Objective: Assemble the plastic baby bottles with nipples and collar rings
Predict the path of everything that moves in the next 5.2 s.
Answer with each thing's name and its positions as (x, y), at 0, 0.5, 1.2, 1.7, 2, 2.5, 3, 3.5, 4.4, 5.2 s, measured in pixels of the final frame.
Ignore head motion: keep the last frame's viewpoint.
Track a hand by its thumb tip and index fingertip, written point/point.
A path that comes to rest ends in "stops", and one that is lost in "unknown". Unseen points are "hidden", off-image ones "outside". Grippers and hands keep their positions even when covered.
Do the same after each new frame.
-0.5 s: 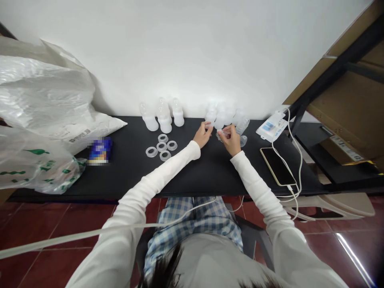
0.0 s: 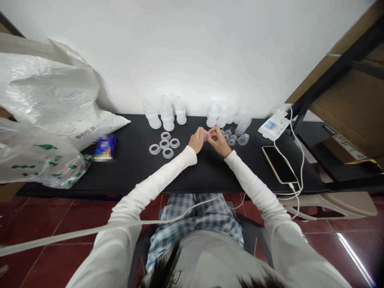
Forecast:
frosted baby bottle body: (181, 115) (181, 115) (181, 115) (189, 118) (202, 129) (192, 132) (196, 136) (198, 121) (207, 115) (208, 118)
white collar ring: (205, 136) (182, 132) hidden hidden hidden hidden hidden hidden (175, 135) (175, 135)
white collar ring: (179, 106) (179, 106) (179, 106) (196, 109) (215, 126) (207, 127) (211, 136) (235, 125) (238, 127) (224, 130)
clear silicone nipple: hidden hidden hidden hidden hidden (213, 126) (217, 136) (240, 128) (244, 130) (226, 134)
clear dome bottle cap: (179, 101) (179, 101) (179, 101) (199, 104) (205, 111) (219, 124) (220, 136) (242, 129) (246, 130) (227, 135)
left hand: (203, 127)/(206, 134) (189, 133)/(182, 130) (186, 139)/(186, 129) (189, 135)/(182, 119) (202, 132)/(198, 126) (188, 121)/(190, 127) (194, 123)/(194, 132) (197, 118)/(197, 123) (209, 120)/(203, 117) (222, 133)/(221, 134)
right hand: (206, 134)/(207, 133) (214, 138)/(213, 135) (183, 102)/(181, 90) (192, 109)/(193, 101) unknown

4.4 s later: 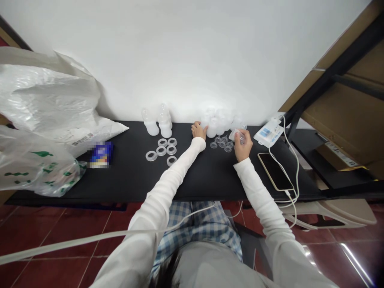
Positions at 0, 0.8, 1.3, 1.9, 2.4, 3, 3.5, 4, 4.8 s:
white collar ring: (233, 134) (220, 137) (206, 142) (205, 152) (198, 141) (203, 142) (197, 151) (188, 154) (177, 153)
clear silicone nipple: (239, 137) (222, 141) (212, 144) (208, 142) (204, 140) (210, 142) (203, 149) (222, 152) hidden
clear dome bottle cap: (241, 138) (224, 142) (213, 145) (211, 154) (243, 139) (241, 145) stops
left hand: (206, 127)/(201, 124) (218, 140)/(217, 141) (205, 140)/(202, 143) (208, 145)/(205, 152) (199, 131)/(195, 141) (205, 138)/(199, 141) (198, 140)/(199, 150) (189, 157)/(189, 152) (181, 152)/(177, 141)
right hand: (237, 133)/(236, 131) (225, 130)/(223, 134) (205, 141)/(208, 140) (213, 161)/(207, 163) (238, 139)/(240, 133) (209, 143)/(208, 136) (207, 150)/(205, 150) (222, 153)/(221, 151) (164, 121)/(163, 114)

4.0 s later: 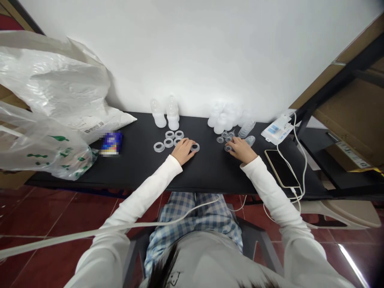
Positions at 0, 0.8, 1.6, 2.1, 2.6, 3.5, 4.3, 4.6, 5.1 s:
frosted baby bottle body: (173, 121) (174, 121) (208, 135) (205, 138) (203, 140) (195, 133) (205, 135) (204, 135) (200, 135)
white collar ring: (195, 147) (183, 146) (179, 146) stops
white collar ring: (173, 111) (175, 111) (222, 133) (218, 139) (217, 141) (208, 129) (217, 135) (215, 135) (213, 137)
clear silicone nipple: hidden hidden hidden hidden (223, 143) (213, 129) hidden hidden hidden
clear dome bottle cap: (172, 105) (175, 105) (229, 132) (225, 139) (226, 143) (255, 137) stops
left hand: (195, 151)/(196, 146) (187, 145)/(183, 135) (203, 123)/(204, 131) (202, 123)/(200, 132) (199, 127)/(199, 135) (188, 125)/(190, 130) (196, 125)/(198, 131) stops
right hand: (228, 149)/(227, 146) (172, 113)/(171, 106) (229, 124)/(227, 129) (225, 133)/(219, 131) (218, 148)/(220, 137) (251, 136)/(252, 132) (216, 125)/(216, 138) (215, 127)/(215, 140) (211, 140)/(209, 135)

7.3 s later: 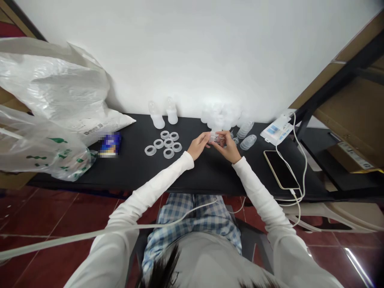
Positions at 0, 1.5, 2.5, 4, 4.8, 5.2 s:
frosted baby bottle body: (172, 116) (172, 116) (172, 116) (197, 129) (200, 137) (185, 130)
white collar ring: (212, 137) (191, 137) hidden hidden hidden hidden
white collar ring: (171, 107) (171, 107) hidden (211, 133) (213, 141) (198, 131)
clear silicone nipple: hidden hidden hidden (217, 135) (220, 143) (205, 133)
clear dome bottle cap: (170, 102) (170, 102) hidden (219, 134) (222, 144) (258, 132)
left hand: (210, 135)/(213, 134) (194, 139)/(186, 136) (187, 144)/(188, 140) (185, 115)/(192, 125) (190, 120)/(190, 132) (174, 113)/(179, 124)
right hand: (212, 143)/(216, 133) (222, 143)/(220, 140) (171, 104)/(169, 96) (223, 135)/(218, 129) (216, 149)/(215, 145) (251, 135)/(254, 125)

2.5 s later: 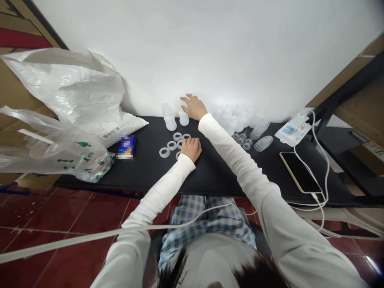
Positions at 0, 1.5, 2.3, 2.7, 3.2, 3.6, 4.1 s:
frosted baby bottle body: (184, 118) (211, 131) (214, 138) (198, 132) (202, 133) (216, 136) (225, 139)
white collar ring: hidden (227, 135) (228, 143) (212, 133) (217, 135) (231, 136) (239, 139)
clear silicone nipple: hidden (232, 136) (234, 145) (218, 135) (223, 137) hidden hidden
clear dome bottle cap: hidden (236, 136) (237, 146) (275, 133) (258, 133) (271, 138) (271, 138)
left hand: (199, 146)/(199, 141) (199, 117)/(204, 126) (203, 121)/(203, 134) (187, 115)/(191, 126) (190, 119)/(197, 128) (211, 142)/(209, 129) (217, 127)/(218, 137)
right hand: (183, 106)/(181, 97) (239, 137)/(232, 131) (230, 150)/(229, 147) (268, 136)/(270, 125) (250, 135)/(252, 128) (233, 124)/(225, 133) (238, 131)/(232, 135)

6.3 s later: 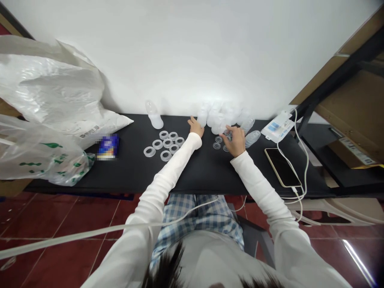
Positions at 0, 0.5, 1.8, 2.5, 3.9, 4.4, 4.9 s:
frosted baby bottle body: (156, 120) (156, 120) (156, 120) (155, 116) (192, 131) (197, 136) (193, 125)
white collar ring: (223, 130) (208, 138) (156, 153) (158, 154) hidden hidden hidden
white collar ring: (153, 112) (153, 112) (153, 112) (153, 109) (206, 129) (212, 138) (232, 130)
clear silicone nipple: (228, 134) (214, 141) (239, 149) (227, 149) hidden hidden hidden
clear dome bottle cap: (150, 106) (150, 106) (150, 106) (150, 104) (216, 129) (220, 138) (241, 132)
left hand: (204, 128)/(197, 117) (210, 135)/(208, 135) (159, 158)/(157, 153) (164, 121)/(147, 110) (189, 116)/(193, 126) (195, 122)/(198, 130) (189, 116)/(192, 122)
right hand: (220, 134)/(224, 127) (209, 144)/(209, 137) (241, 152)/(238, 147) (228, 154)/(224, 153) (211, 133)/(211, 121) (213, 135)/(212, 135) (231, 134)/(236, 125)

